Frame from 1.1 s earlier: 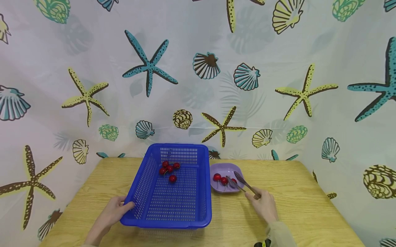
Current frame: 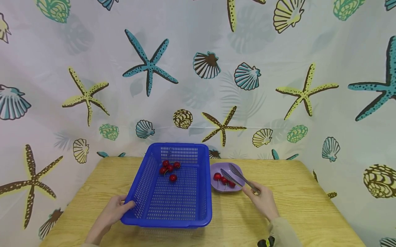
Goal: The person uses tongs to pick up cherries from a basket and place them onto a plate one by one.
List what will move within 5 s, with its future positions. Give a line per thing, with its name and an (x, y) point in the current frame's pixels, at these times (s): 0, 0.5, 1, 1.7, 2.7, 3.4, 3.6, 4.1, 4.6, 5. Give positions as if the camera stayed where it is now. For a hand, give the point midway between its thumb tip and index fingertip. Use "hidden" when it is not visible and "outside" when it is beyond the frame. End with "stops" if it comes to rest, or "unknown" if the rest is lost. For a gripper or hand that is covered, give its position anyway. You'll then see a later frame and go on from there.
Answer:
metal tongs: (239, 179) (235, 176) (228, 174) (216, 172) (198, 165) (190, 168) (187, 168) (182, 172) (179, 172) (178, 172)
right hand: (243, 181) (240, 178) (234, 176) (220, 174) (203, 167) (197, 165) (194, 165) (188, 168) (186, 167) (184, 167)

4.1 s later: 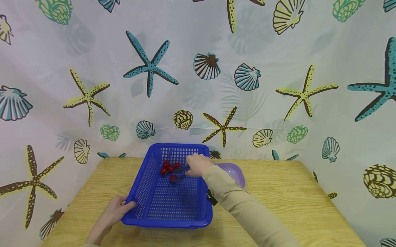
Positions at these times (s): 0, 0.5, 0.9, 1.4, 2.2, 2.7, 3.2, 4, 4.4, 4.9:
metal tongs: (183, 172) (180, 172) (179, 172) (178, 174) (183, 170) (187, 169) (198, 168) (229, 171) (236, 175) (240, 179)
red cherry: (173, 178) (173, 178) (173, 178) (173, 178) (173, 174) (173, 169) (182, 164) (213, 161) (221, 164) (227, 169)
right hand: (188, 168) (186, 168) (184, 167) (184, 168) (188, 168) (192, 166) (204, 168) (231, 172) (238, 175) (242, 180)

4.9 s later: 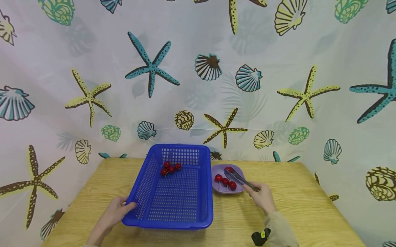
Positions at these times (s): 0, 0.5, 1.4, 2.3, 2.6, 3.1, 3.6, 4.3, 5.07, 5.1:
metal tongs: (241, 180) (242, 181) (243, 183) (240, 179) (239, 175) (235, 170) (226, 164) (209, 159) (194, 160) (194, 160)
right hand: (243, 181) (245, 183) (246, 184) (243, 179) (242, 177) (238, 171) (230, 165) (215, 160) (201, 159) (200, 159)

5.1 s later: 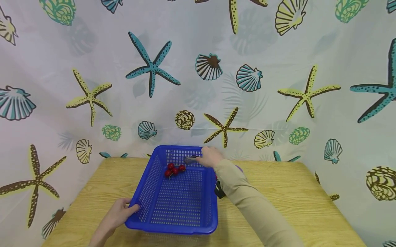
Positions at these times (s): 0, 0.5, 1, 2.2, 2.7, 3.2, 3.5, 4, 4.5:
metal tongs: (194, 160) (189, 162) (186, 166) (185, 166) (187, 162) (194, 160) (205, 162) (230, 167) (244, 177)
red cherry: (182, 168) (182, 168) (182, 168) (182, 167) (183, 162) (187, 158) (195, 158) (217, 159) (234, 168)
right hand: (200, 158) (195, 156) (193, 157) (192, 158) (194, 158) (203, 163) (210, 163) (231, 170) (246, 178)

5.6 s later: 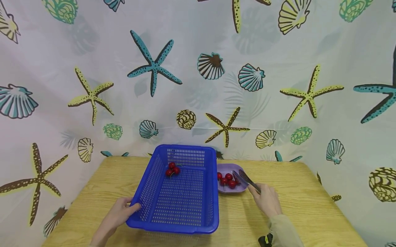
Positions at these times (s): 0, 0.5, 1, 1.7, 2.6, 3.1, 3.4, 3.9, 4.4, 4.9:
metal tongs: (247, 181) (247, 180) (247, 178) (244, 174) (236, 164) (224, 159) (212, 156) (198, 156) (189, 164) (183, 168)
right hand: (248, 184) (248, 183) (249, 183) (246, 176) (239, 166) (227, 160) (216, 157) (206, 159) (197, 162) (191, 161)

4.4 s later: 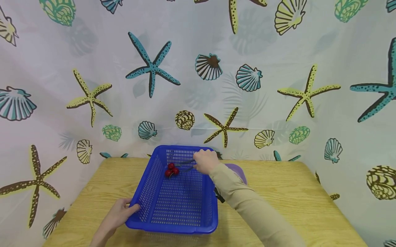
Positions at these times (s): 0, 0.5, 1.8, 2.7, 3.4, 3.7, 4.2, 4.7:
metal tongs: (187, 165) (182, 168) (183, 169) (199, 162) (238, 174) (245, 181) (251, 189) (250, 188)
red cherry: (176, 172) (176, 172) (178, 171) (187, 158) (222, 164) (232, 174) (238, 180) (239, 184)
right hand: (196, 162) (190, 162) (189, 163) (205, 161) (241, 174) (250, 184) (256, 191) (254, 190)

